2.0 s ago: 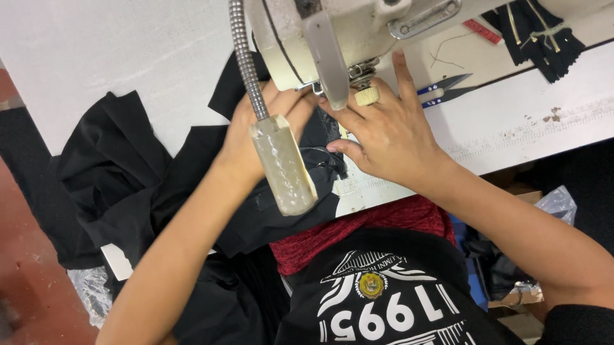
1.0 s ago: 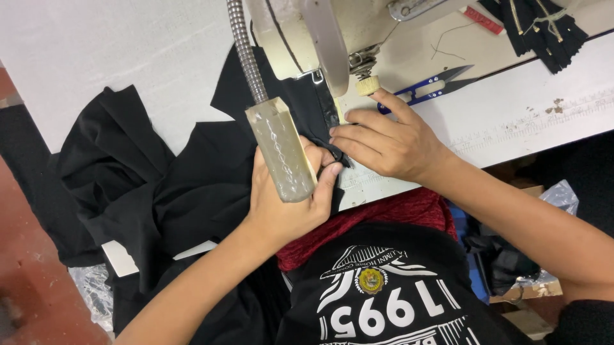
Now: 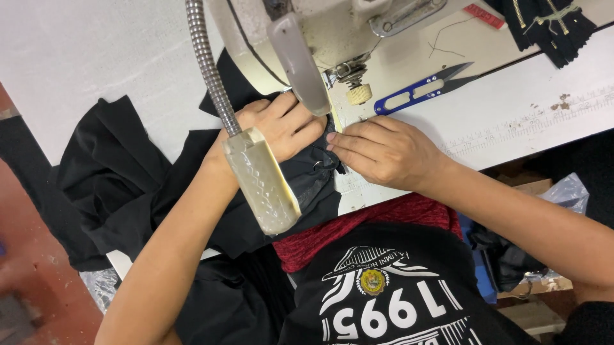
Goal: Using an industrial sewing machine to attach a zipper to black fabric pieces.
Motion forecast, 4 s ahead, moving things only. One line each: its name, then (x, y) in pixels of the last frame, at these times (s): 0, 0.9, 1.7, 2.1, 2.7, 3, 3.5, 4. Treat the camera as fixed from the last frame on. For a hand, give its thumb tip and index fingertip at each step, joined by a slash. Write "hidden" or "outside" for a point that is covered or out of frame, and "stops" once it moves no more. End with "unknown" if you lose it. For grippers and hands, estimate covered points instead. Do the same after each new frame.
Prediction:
black fabric garment with zipper: (187, 177) (182, 163) (171, 160) (167, 151) (165, 149) (159, 151) (166, 154) (164, 143)
left hand: (319, 117)/(313, 122) (293, 124)/(296, 122) (297, 117)/(295, 115) (291, 105)/(292, 99) (287, 101)/(290, 108) (282, 97)/(281, 107) (281, 116)/(276, 133) (279, 105)/(272, 115)
right hand: (340, 146)/(337, 148) (333, 150)/(330, 147) (338, 135)/(338, 113) (346, 115)/(342, 105) (362, 106)/(364, 115) (349, 119)/(353, 76) (344, 118)/(337, 112) (371, 114)/(383, 123)

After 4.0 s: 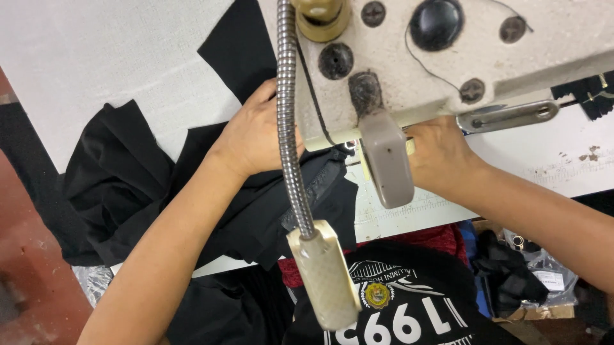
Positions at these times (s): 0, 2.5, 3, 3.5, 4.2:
black fabric garment with zipper: (187, 168) (168, 214) (153, 227) (149, 253) (127, 225)
left hand: (303, 129)/(295, 138) (305, 88)/(300, 71) (216, 94)/(208, 97) (446, 148)/(449, 143) (230, 120)/(231, 115)

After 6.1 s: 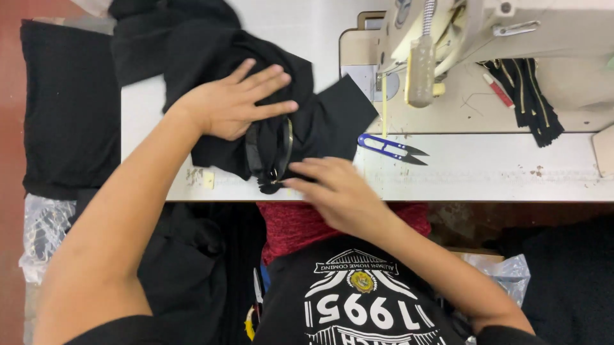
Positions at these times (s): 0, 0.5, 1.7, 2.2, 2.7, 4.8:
black fabric garment with zipper: (249, 81) (263, 113) (184, 150) (162, 149) outside (153, 144)
blue thread snips: (391, 149) (379, 150) hidden hidden (427, 134) (427, 134)
left hand: (248, 118)/(293, 104) (264, 157)/(247, 154) (168, 147)/(170, 108) (156, 133)/(119, 148) unknown
right hand: (309, 191)/(291, 182) (379, 158)/(377, 149) (194, 136)/(171, 135) (117, 58)/(99, 67) (87, 102)/(11, 56) (240, 175)/(271, 175)

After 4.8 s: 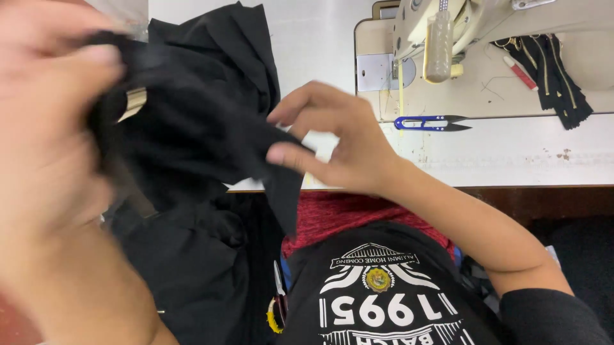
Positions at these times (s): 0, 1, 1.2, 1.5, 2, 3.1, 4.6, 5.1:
black fabric garment with zipper: (197, 115) (260, 109) (265, 100) (277, 90) (277, 86) (291, 85) (306, 79) (295, 76)
left hand: (112, 58)/(97, 25) (305, 61)/(301, 63) (356, 93)/(378, 84) (375, 80)/(379, 74) (372, 107)/(382, 99) (412, 107)/(395, 112) (408, 121)/(401, 120) (380, 111)/(392, 114)
right hand: (269, 152)/(298, 153) (352, 119)/(352, 135) (369, 116)/(375, 125) (404, 106)/(405, 107) (401, 114)/(402, 117) (415, 120)/(397, 114) (411, 133)/(419, 113) (405, 127)/(395, 122)

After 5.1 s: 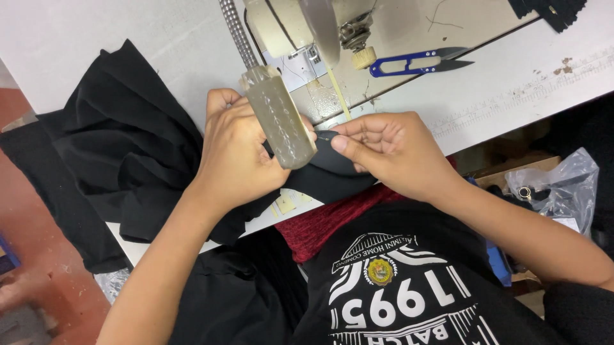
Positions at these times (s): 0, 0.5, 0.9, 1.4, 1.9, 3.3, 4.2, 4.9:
black fabric garment with zipper: (173, 158) (177, 130) (179, 119) (178, 123) (159, 115) (154, 97) (165, 117) (170, 111)
left hand: (295, 141)/(310, 140) (303, 68)/(297, 49) (297, 56)/(293, 39) (256, 76)/(253, 66) (263, 83)/(259, 75) (282, 57)/(276, 52) (306, 88)/(298, 76) (285, 82)/(309, 71)
right hand: (335, 144)/(325, 136) (330, 80)/(344, 98) (336, 73)/(356, 93) (342, 71)/(344, 71) (337, 82)/(336, 74) (310, 90)/(330, 53) (318, 77)/(344, 61) (324, 75)/(355, 58)

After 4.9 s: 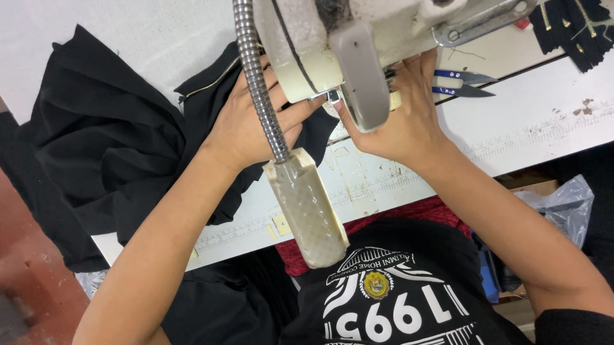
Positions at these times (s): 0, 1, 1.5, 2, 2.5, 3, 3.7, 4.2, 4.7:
left hand: (294, 106)/(321, 98) (293, 106)/(319, 100) (292, 108)/(316, 99) (289, 113)/(319, 97) (289, 113)/(322, 93) (283, 114)/(298, 106) (280, 110)/(305, 94) (282, 110)/(288, 111) (293, 109)/(317, 90)
right hand: (337, 101)/(371, 87) (334, 108)/(358, 82) (339, 108)/(375, 90) (405, 93)/(410, 88) (336, 90)/(384, 70) (386, 84)/(394, 94) (328, 90)/(404, 94) (332, 90)/(407, 105) (402, 44)/(372, 50)

